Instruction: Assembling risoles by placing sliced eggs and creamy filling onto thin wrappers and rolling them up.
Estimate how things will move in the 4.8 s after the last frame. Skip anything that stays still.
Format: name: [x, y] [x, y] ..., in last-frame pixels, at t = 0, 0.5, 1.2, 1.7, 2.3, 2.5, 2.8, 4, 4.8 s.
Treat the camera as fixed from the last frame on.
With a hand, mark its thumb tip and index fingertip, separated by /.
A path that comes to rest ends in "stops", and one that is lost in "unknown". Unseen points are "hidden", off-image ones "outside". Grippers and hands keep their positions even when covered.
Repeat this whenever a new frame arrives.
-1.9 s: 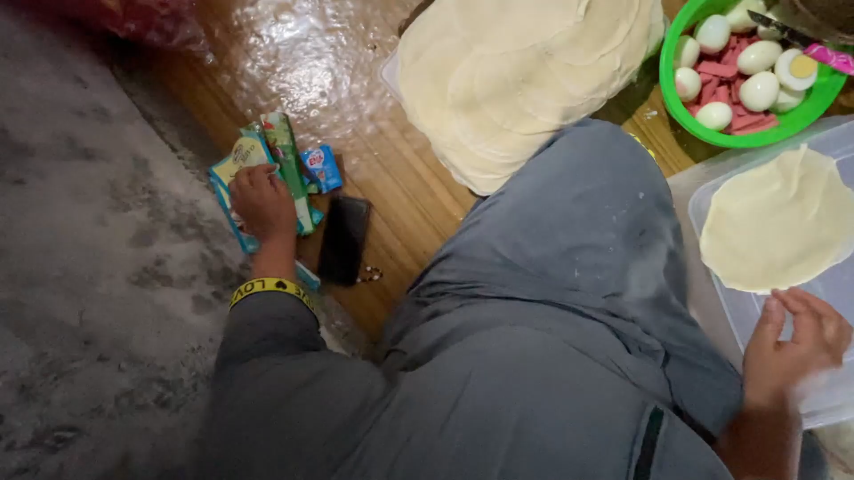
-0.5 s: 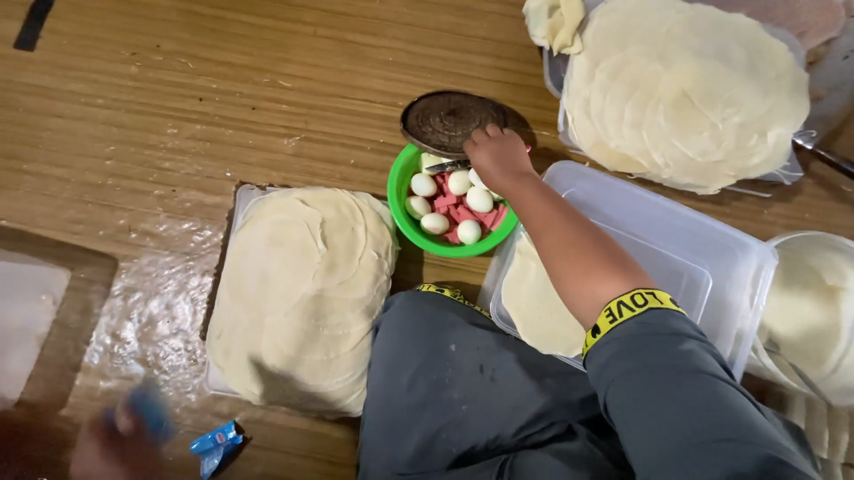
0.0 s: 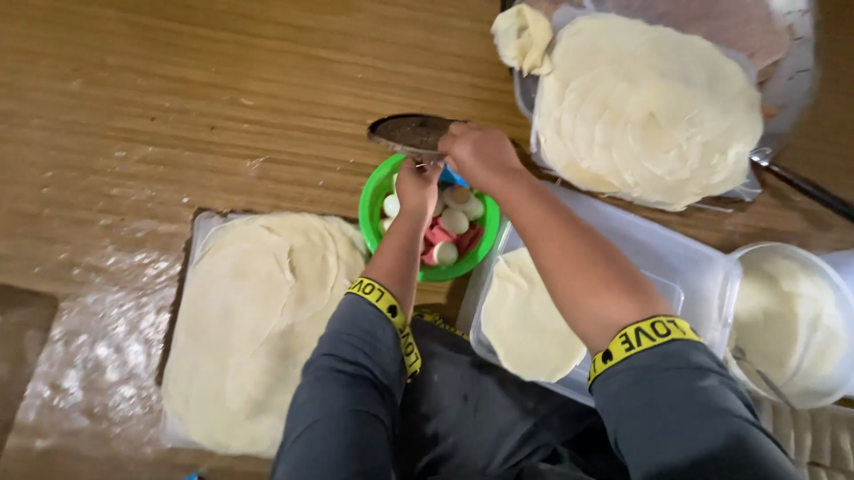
round dark brown lid: [420, 135] [439, 138] [437, 137] [451, 143] stops
thin round wrapper: hidden hidden hidden hidden hidden hidden hidden [250, 326] [637, 448]
left hand: [436, 168]/[429, 166] [423, 166]/[414, 168] [385, 181]/[378, 174] [199, 303]/[185, 287] [289, 263]/[294, 250] [289, 262]/[292, 254] [272, 265]/[272, 246] [213, 347]/[218, 331] [664, 463]/[649, 455]
right hand: [450, 159]/[451, 155] [460, 168]/[460, 163] [454, 178]/[450, 159] [619, 263]/[627, 247] [748, 421]/[754, 409] [719, 388]/[722, 372] [512, 296]/[512, 285] [271, 317]/[270, 310] [721, 471]/[709, 464]

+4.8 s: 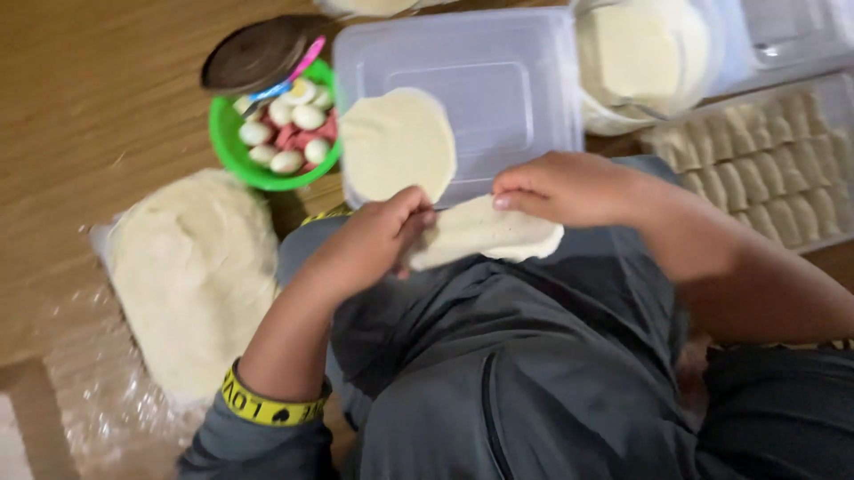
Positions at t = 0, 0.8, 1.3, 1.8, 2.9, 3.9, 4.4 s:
thin round wrapper: [486, 232] [520, 152] [508, 171] stops
thin round wrapper: hidden hidden hidden hidden [474, 228] [529, 100] [529, 100]
left hand: [430, 221]/[429, 223] [488, 218]/[490, 193] [161, 220]/[161, 199] [111, 250]/[109, 247] [409, 203]/[409, 208] [219, 202]/[216, 183] [161, 229]/[164, 218]
right hand: [502, 203]/[508, 205] [542, 225]/[540, 199] [491, 234]/[492, 215] [282, 216]/[267, 204] [494, 182]/[490, 186] [513, 186]/[511, 171] [331, 186]/[320, 172]

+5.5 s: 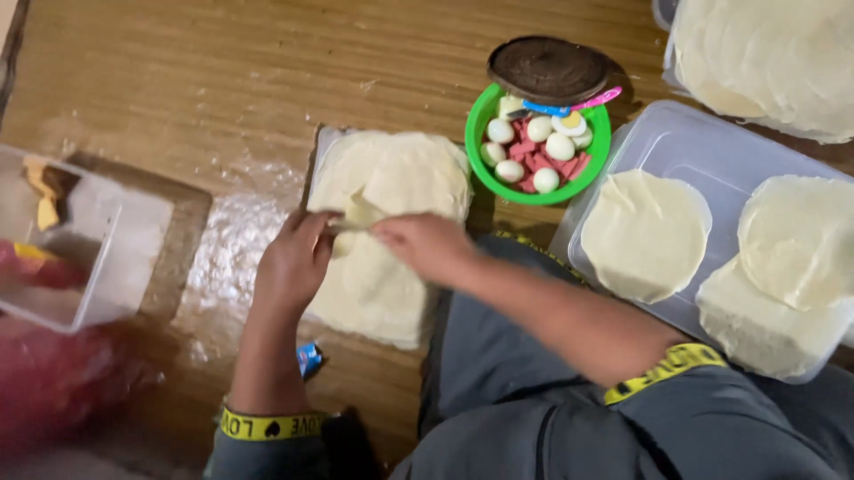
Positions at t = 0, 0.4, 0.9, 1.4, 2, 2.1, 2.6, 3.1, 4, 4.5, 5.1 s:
thin round wrapper: [358, 224] [536, 279] [690, 153] [678, 166] stops
thin round wrapper: hidden hidden hidden hidden hidden hidden [403, 161] [420, 188] [383, 247] [629, 317] [787, 357]
left hand: [334, 237]/[340, 218] [539, 289]/[534, 288] [724, 208]/[717, 204] [563, 217]/[561, 206] [399, 154]/[383, 144] [378, 151]/[375, 142] [388, 160]/[384, 156] [412, 204]/[400, 170] [360, 264]/[375, 250] [597, 355]/[602, 334] [785, 383]/[791, 366]
right hand: [387, 242]/[381, 238] [636, 292]/[641, 301] [779, 205]/[779, 199] [717, 238]/[709, 219] [430, 134]/[423, 125] [406, 133]/[397, 128] [410, 159]/[405, 144] [426, 201]/[430, 195] [409, 276]/[402, 279] [725, 371]/[719, 360] outside

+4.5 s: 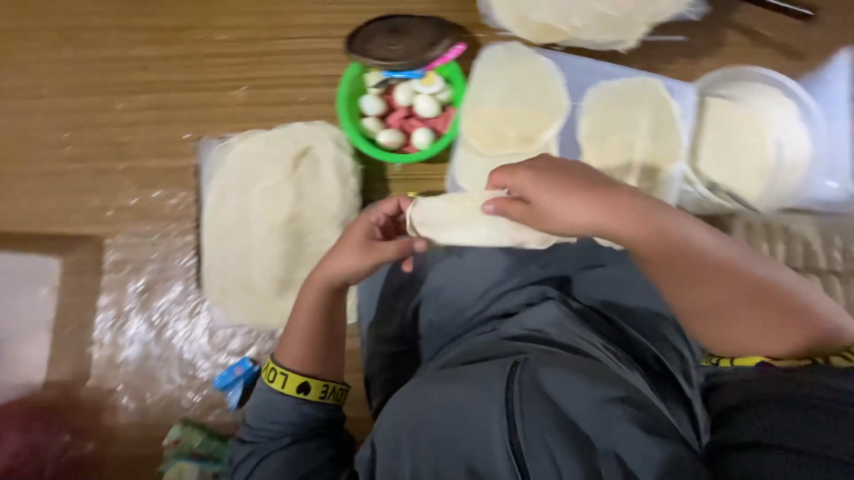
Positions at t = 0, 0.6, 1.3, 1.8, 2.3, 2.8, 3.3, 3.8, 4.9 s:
thin round wrapper: [474, 220] [591, 216] [584, 155] [555, 171] stops
thin round wrapper: hidden hidden hidden hidden [302, 148] [298, 173] [298, 209] [321, 232] [615, 227]
left hand: [420, 240]/[420, 220] [560, 216]/[562, 202] [547, 172]/[544, 169] [437, 188]/[432, 162] [273, 148]/[267, 147] [262, 155]/[261, 152] [260, 215]/[258, 205] [327, 242]/[294, 206] [611, 199]/[607, 197]
right hand: [495, 208]/[500, 206] [691, 199]/[671, 207] [614, 201]/[613, 191] [530, 236]/[525, 207] [306, 141]/[301, 133] [291, 159]/[289, 149] [319, 196]/[308, 191] [332, 217]/[332, 217] [691, 185]/[683, 187]

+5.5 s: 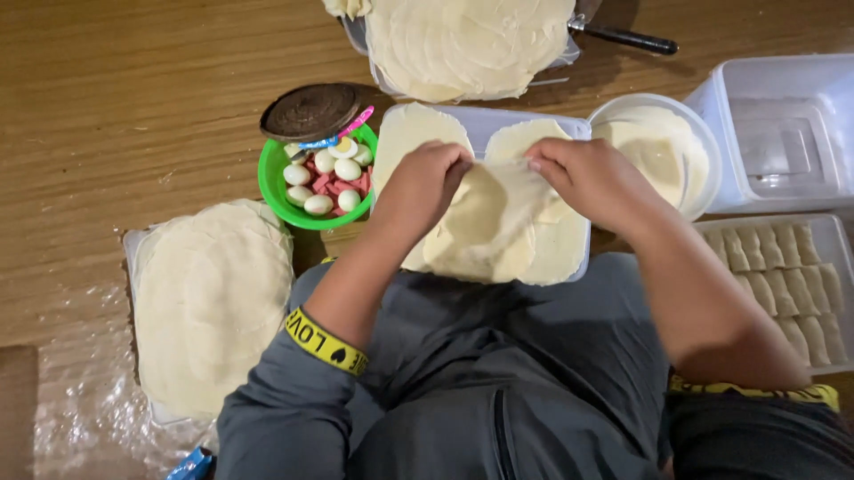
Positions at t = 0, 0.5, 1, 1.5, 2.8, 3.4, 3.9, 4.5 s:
thin round wrapper: [496, 203] [482, 160] stops
crumpled wrapper scrap: [347, 7] [347, 7] [347, 7] outside [403, 112] [398, 133] [398, 90] [398, 45]
left hand: [466, 162]/[469, 166] [453, 200]/[451, 191] [404, 111]/[400, 96] [311, 82]/[309, 75] [340, 70]/[340, 67] [363, 85]/[339, 88] outside [434, 169]/[435, 162]
right hand: [536, 163]/[536, 167] [494, 206]/[493, 193] [479, 134]/[473, 121] outside [412, 114]/[411, 116] [391, 175]/[393, 167] [474, 146]/[478, 148] [458, 180]/[458, 174]

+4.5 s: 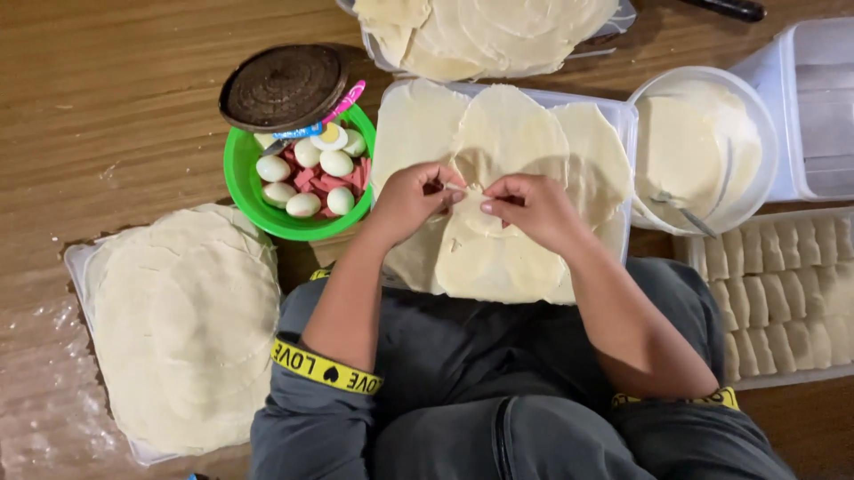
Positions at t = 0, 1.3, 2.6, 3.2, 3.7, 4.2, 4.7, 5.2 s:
small blue packet: [299, 131] [299, 131] [279, 138] [284, 132] [294, 127] stops
knife with pink handle: [324, 120] [324, 120] [282, 141] [330, 88] [244, 65] [332, 75] [454, 163] [476, 247]
boiled egg half: [330, 136] [330, 136] [330, 136] [330, 136] [330, 136] [326, 153] [332, 138] [455, 216]
left hand: [461, 199]/[460, 189] [477, 253]/[450, 193] [279, 159]/[275, 136] [282, 161]/[280, 134] [322, 153]/[275, 149] [317, 168]/[285, 150] [303, 164]/[286, 136] [437, 234]/[444, 205]
right hand: [490, 213]/[488, 203] [496, 196]/[458, 156] [331, 114]/[330, 117] [388, 138]/[389, 123] [277, 116]/[273, 99] [351, 110]/[341, 97] [457, 181]/[444, 167] [480, 255]/[469, 218]

